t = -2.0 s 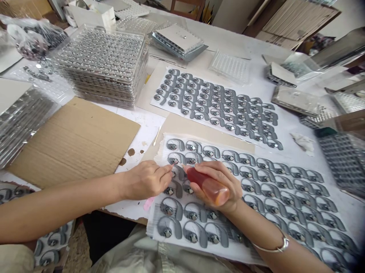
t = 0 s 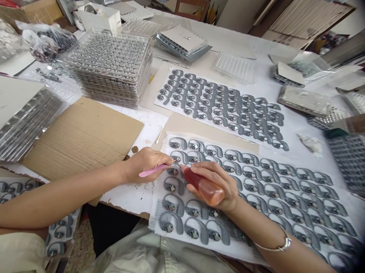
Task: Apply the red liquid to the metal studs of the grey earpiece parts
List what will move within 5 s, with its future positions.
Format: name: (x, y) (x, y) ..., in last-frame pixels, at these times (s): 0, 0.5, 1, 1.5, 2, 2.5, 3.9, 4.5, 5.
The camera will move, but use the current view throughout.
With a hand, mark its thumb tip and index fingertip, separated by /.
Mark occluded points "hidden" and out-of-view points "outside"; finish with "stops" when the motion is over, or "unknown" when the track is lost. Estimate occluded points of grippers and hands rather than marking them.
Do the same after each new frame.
squeeze bottle of red liquid: (203, 186) (244, 140) (231, 186) (202, 186) (201, 185) (203, 185) (207, 185) (208, 189) (209, 191)
thin pink pick tool: (156, 170) (156, 163) (154, 203) (157, 206) (156, 206) (156, 207) (156, 206) (153, 200) (152, 195)
left hand: (169, 166)/(171, 167) (170, 165)/(171, 165) (167, 193)/(170, 188) (168, 192)/(168, 189) (169, 194)/(170, 188) (167, 191)/(169, 187) (167, 194)/(169, 187) (167, 186)/(170, 186) (165, 185)/(169, 184)
right hand: (187, 184)/(190, 169) (248, 129)/(241, 137) (214, 183)/(216, 170) (186, 183)/(191, 173) (186, 181)/(191, 172) (187, 180)/(192, 171) (189, 178)/(195, 173) (189, 181)/(196, 177) (190, 184)/(196, 178)

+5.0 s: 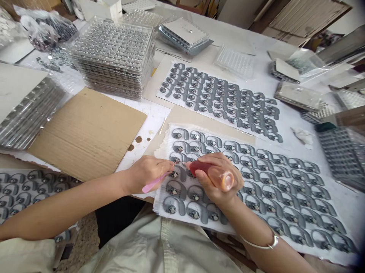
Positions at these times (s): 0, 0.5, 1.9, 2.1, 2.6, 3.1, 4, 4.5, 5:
squeeze bottle of red liquid: (212, 174) (211, 174) (264, 142) (254, 172) (208, 189) (204, 188) (206, 189) stops
thin pink pick tool: (157, 180) (157, 177) (155, 171) (152, 205) (157, 213) stops
left hand: (170, 171)/(173, 171) (169, 169)/(173, 170) (169, 169)/(171, 169) (167, 188)/(171, 188) (169, 197)/(171, 191) stops
right hand: (194, 169)/(200, 163) (193, 169)/(199, 164) (284, 127)/(265, 139) (245, 166)/(238, 157) (192, 183)/(197, 175) (188, 183)/(193, 175) (190, 182)/(196, 175) stops

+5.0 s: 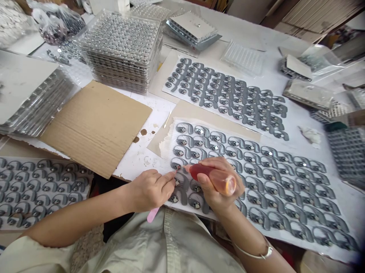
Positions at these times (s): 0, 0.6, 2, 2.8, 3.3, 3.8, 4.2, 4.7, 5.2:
squeeze bottle of red liquid: (212, 178) (213, 182) (211, 187) (206, 187) (216, 193) (227, 201) (209, 198) (208, 200) (208, 203)
thin pink pick tool: (160, 201) (159, 199) (156, 181) (156, 165) (150, 166) (155, 219) (156, 221) stops
left hand: (171, 185)/(175, 181) (171, 183)/(174, 181) (167, 176)/(174, 177) (169, 170)/(171, 170) (167, 172)/(167, 169) (167, 201)/(174, 200) stops
right hand: (196, 172)/(202, 165) (197, 174)/(204, 169) (194, 179)/(200, 175) (190, 180)/(195, 175) unknown

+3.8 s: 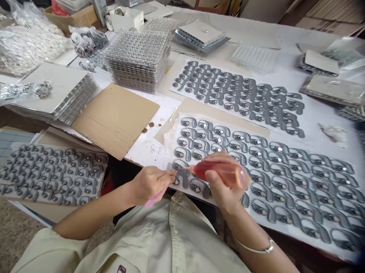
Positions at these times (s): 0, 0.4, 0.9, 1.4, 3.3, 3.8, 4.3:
squeeze bottle of red liquid: (220, 174) (205, 174) (205, 176) (204, 178) (209, 181) stops
thin pink pick tool: (159, 193) (159, 195) (159, 195) (160, 196) hidden (161, 183) (160, 174)
right hand: (205, 169)/(208, 161) (190, 170)/(196, 164) (190, 171)/(196, 164) (189, 173)/(196, 167) (195, 174)/(200, 169) (193, 175)/(199, 171) (194, 177)/(199, 172)

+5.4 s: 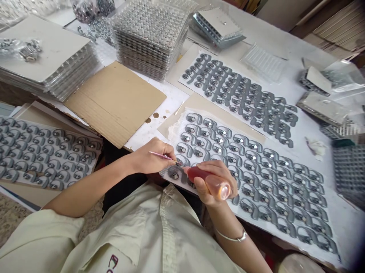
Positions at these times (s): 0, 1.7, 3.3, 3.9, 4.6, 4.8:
squeeze bottle of red liquid: (208, 181) hidden (330, 221) (285, 187) (275, 196) (247, 192)
thin pink pick tool: (163, 156) (168, 210) (187, 209) (181, 207) (162, 202) (163, 201)
left hand: (173, 163)/(174, 165) (185, 212)/(194, 216) (206, 210)/(210, 208) (196, 201)/(205, 203) (176, 186)/(184, 187) (175, 186)/(182, 187)

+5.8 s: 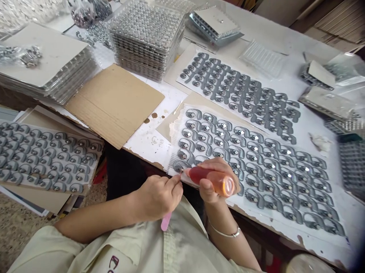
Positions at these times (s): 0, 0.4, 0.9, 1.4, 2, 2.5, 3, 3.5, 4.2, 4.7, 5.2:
squeeze bottle of red liquid: (210, 180) (214, 181) (268, 171) (332, 160) (224, 182) (233, 182) (275, 195) (219, 184) (213, 183) (214, 186) (219, 191)
thin pink pick tool: (170, 208) (171, 209) (169, 205) (167, 201) (165, 204) (162, 199) (162, 198) (161, 202) (162, 202) (163, 202) (160, 200)

